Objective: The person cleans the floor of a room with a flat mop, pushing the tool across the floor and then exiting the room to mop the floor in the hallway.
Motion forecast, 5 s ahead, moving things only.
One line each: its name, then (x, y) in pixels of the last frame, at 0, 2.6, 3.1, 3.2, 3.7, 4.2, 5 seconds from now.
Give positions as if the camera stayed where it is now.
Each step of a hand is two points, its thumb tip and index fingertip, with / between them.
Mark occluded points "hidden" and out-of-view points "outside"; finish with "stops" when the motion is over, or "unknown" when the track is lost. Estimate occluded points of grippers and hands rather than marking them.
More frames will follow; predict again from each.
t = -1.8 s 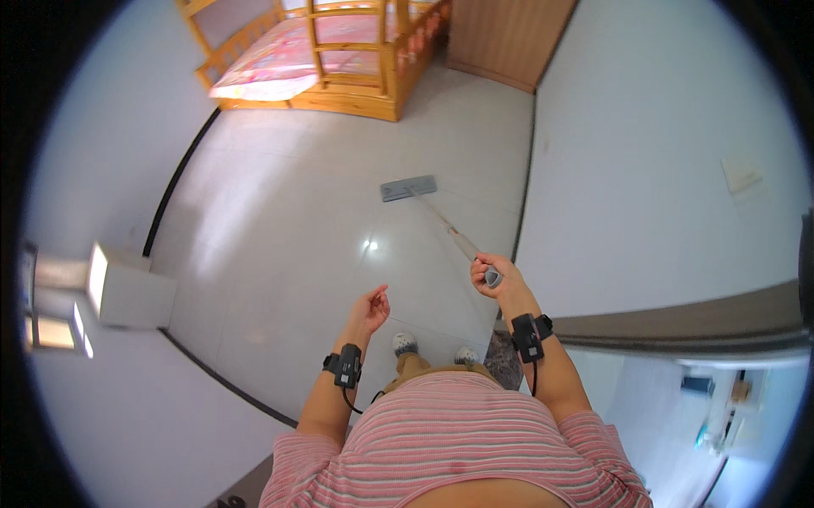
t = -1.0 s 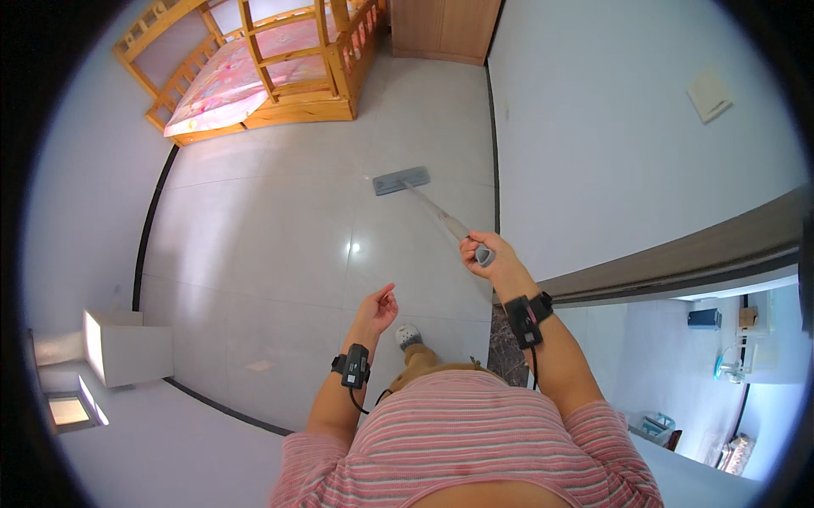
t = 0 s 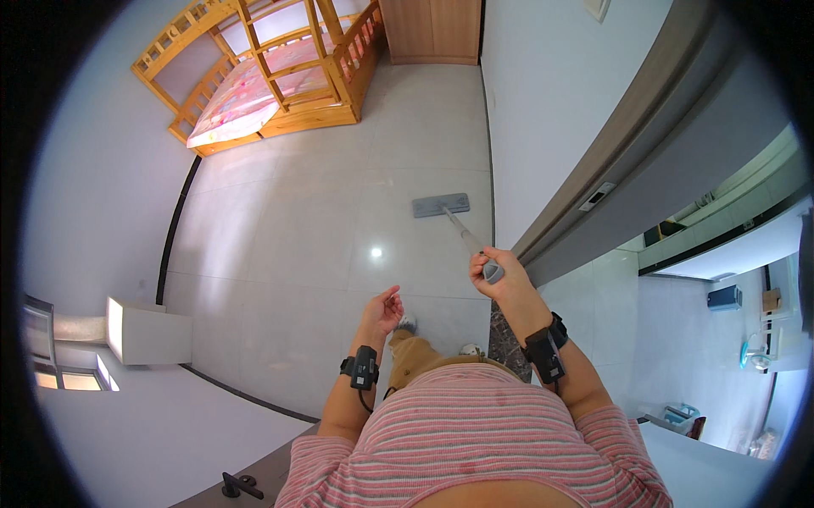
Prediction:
grey flat mop: (463, 232) (472, 257) (479, 258) (481, 250) (433, 261) (360, 265) (377, 232)
right hand: (485, 249)/(485, 253) (519, 287)/(510, 292) (526, 289)/(521, 296) (525, 275)/(520, 280) (435, 272)/(432, 275) (330, 270)/(324, 277) (370, 231)/(371, 234)

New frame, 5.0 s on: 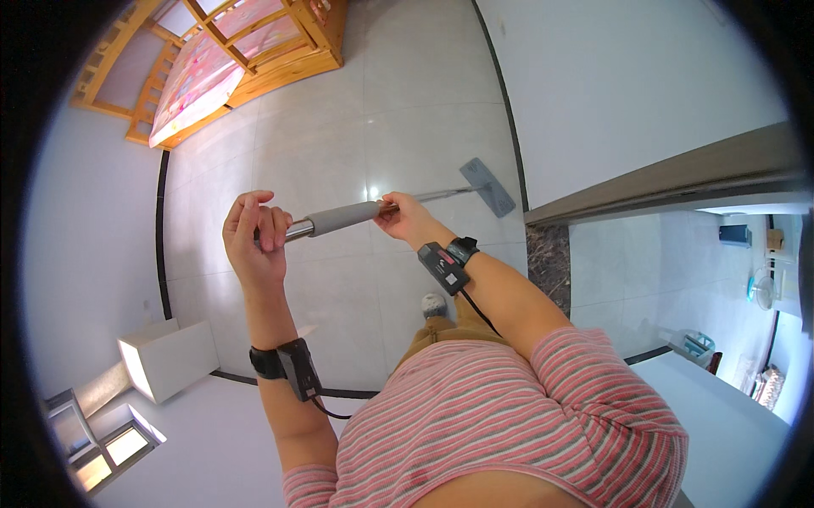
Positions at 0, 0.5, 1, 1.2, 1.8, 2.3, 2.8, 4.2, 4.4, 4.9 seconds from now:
grey flat mop: (404, 201) (419, 190) (370, 211) (378, 210) (376, 240) (306, 284) (317, 266) (333, 318) (332, 308) (342, 316)
left hand: (251, 199)/(271, 200) (267, 156)/(296, 158) (176, 215)/(198, 218) (188, 202)/(208, 210) (207, 271)/(228, 278) (164, 363)/(183, 364) (148, 301)/(163, 304) (230, 428)/(242, 423) (230, 405)/(242, 402) (267, 415)/(278, 412)
right hand: (386, 196)/(388, 199) (409, 186)/(408, 189) (340, 212)/(338, 217) (349, 206)/(347, 213) (353, 241)/(353, 245) (288, 293)/(288, 300) (305, 257)/(304, 262) (319, 334)/(320, 341) (323, 318)/(323, 325) (340, 322)/(341, 328)

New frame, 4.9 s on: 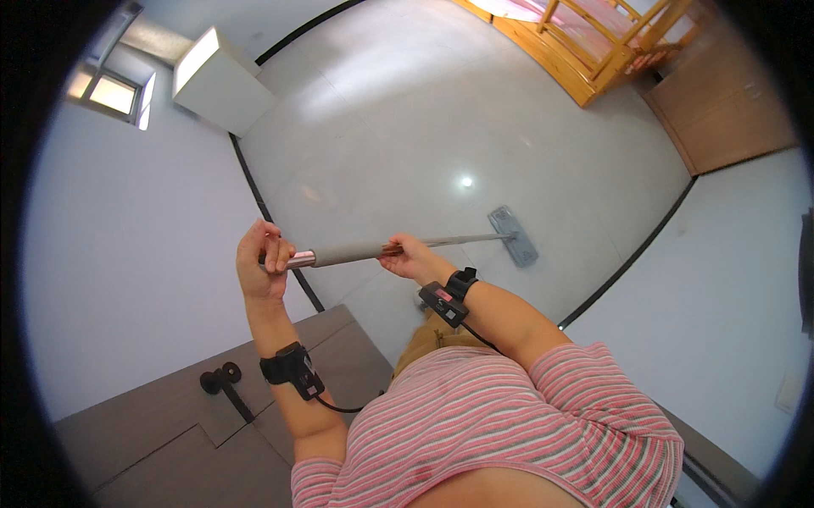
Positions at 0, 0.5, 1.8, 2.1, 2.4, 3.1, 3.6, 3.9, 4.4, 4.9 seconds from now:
grey flat mop: (415, 244) (358, 246) (304, 211) (310, 213) (318, 213) (323, 239) (301, 247) (294, 275) (313, 286) (343, 309)
grey-brown door with black handle: (197, 444) (197, 444) (197, 444) (197, 444) (197, 444) (197, 444) outside outside outside (507, 469)
left hand: (260, 226)/(274, 237) (218, 304)/(238, 307) (221, 270)/(240, 267) (245, 277)/(268, 265) (277, 294)/(280, 281) (283, 390)/(279, 387) (279, 386)/(274, 403) (290, 389)/(281, 414) (357, 403)/(370, 430) (444, 397)/(490, 441)
right hand: (391, 240)/(385, 244) (327, 257)/(326, 266) (291, 239)/(296, 247) (297, 250)/(302, 254) (312, 244)/(318, 246) (316, 260)/(320, 258) (278, 255)/(281, 261) (276, 286)/(280, 292) (297, 305)/(302, 313) (334, 326)/(344, 332)

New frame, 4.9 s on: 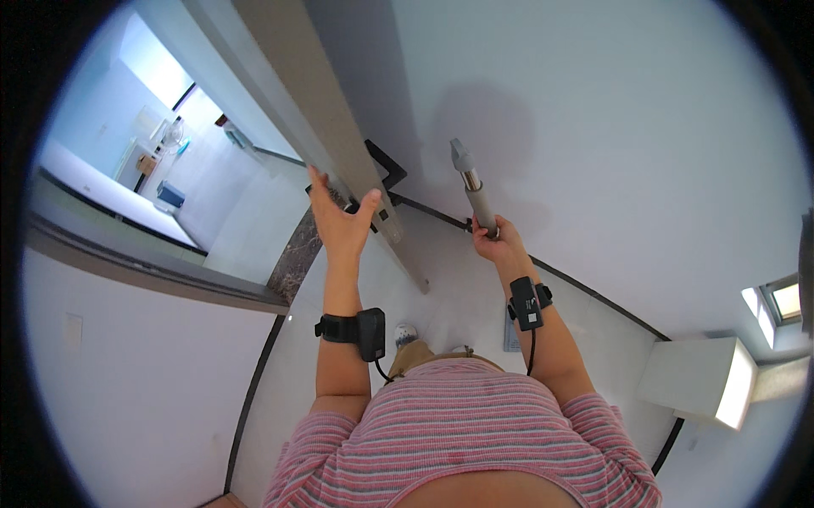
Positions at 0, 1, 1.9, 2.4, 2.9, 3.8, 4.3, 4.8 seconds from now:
grey flat mop: (492, 235) (450, 233) (444, 241) (460, 265) (481, 245) (471, 249) (463, 251) (456, 246)
grey-brown door with black handle: (324, 127) (256, 181) (238, 183) (239, 182) (248, 187) (243, 191) (255, 187) (250, 184)
left hand: (379, 193)/(318, 172) (334, 246)/(310, 228) (326, 251)/(305, 233) (327, 245)/(310, 229) (322, 254)/(303, 234) (323, 251)/(305, 231) stops
right hand: (492, 217)/(481, 217) (462, 222)/(461, 228) (455, 226)/(457, 231) (476, 263)/(480, 267) (503, 237)/(501, 241) (498, 267)/(492, 259) (494, 275)/(489, 255) (487, 277)/(481, 254)

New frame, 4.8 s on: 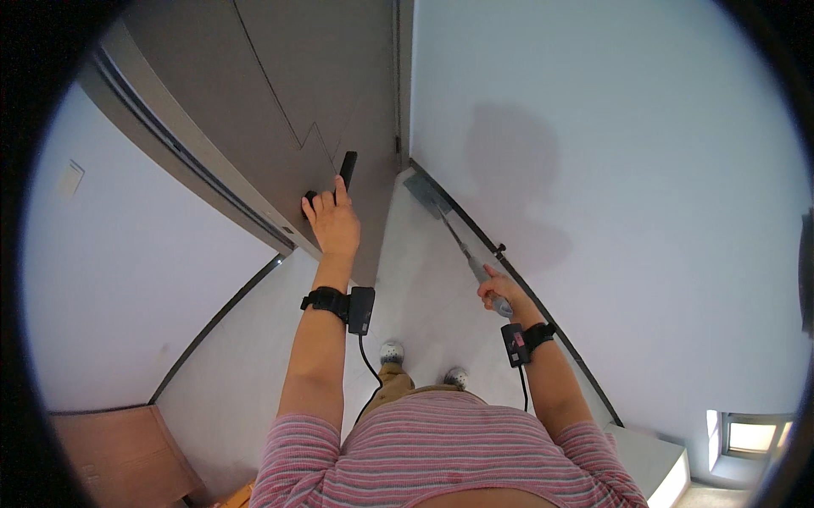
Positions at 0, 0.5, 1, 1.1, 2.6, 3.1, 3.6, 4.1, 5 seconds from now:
grey flat mop: (466, 251) (453, 246) (485, 288) (486, 292) (464, 319) (459, 353) (452, 334) (475, 376) (478, 341)
grey-brown door with black handle: (305, 114) (304, 122) (309, 124) (312, 125) (321, 135) (314, 165) stops
left hand: (346, 202)/(338, 180) (346, 204)/(338, 181) (348, 198)/(339, 176) (346, 198)/(337, 177) (369, 205)/(363, 179) (361, 260)/(348, 236) (379, 355)/(379, 355) (380, 350)/(380, 349) (353, 354)/(353, 352)
right hand: (482, 291)/(485, 270) (464, 280)/(472, 263) (506, 336)/(512, 315) (509, 340)/(514, 320) (471, 369)/(483, 346) (472, 409)/(482, 382) (462, 380)/(473, 360) (486, 432)/(491, 410) (481, 391)/(493, 371)

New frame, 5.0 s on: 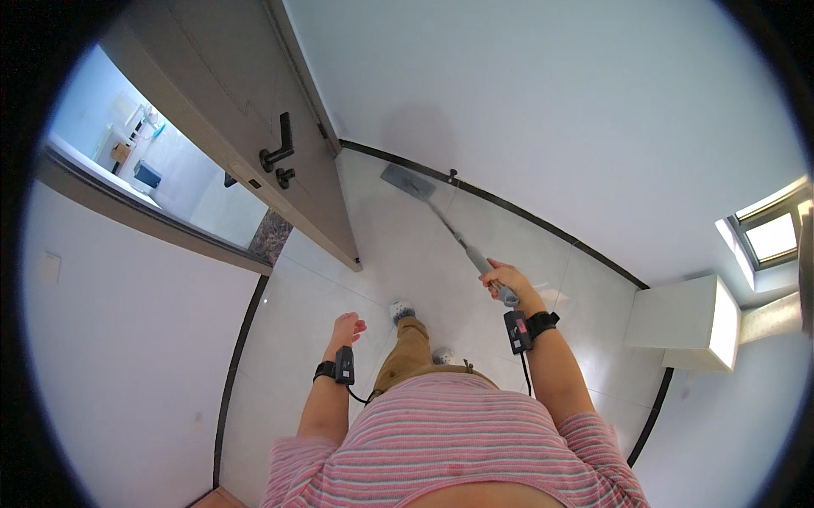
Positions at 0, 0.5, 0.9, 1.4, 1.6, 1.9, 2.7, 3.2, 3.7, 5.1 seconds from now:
grey flat mop: (459, 237) (496, 262) (503, 243) (480, 256) (469, 273) (465, 278) (450, 255) (443, 307) (426, 345) (475, 365)
left hand: (357, 314)/(358, 314) (398, 300)/(398, 301) (386, 299)/(387, 300) (394, 300)/(394, 301) (390, 306)/(392, 304) (391, 308)/(392, 308) (353, 347)/(355, 345) (353, 319)/(356, 317) (336, 345)/(339, 344) (362, 371)/(366, 371)
right hand: (485, 279)/(489, 263) (526, 313)/(527, 292) (537, 290)/(535, 269) (507, 311)/(506, 286) (503, 329)/(500, 302) (506, 333)/(501, 305) (481, 304)/(481, 274) (482, 383)/(482, 349) (454, 420)/(454, 389) (492, 428)/(498, 398)

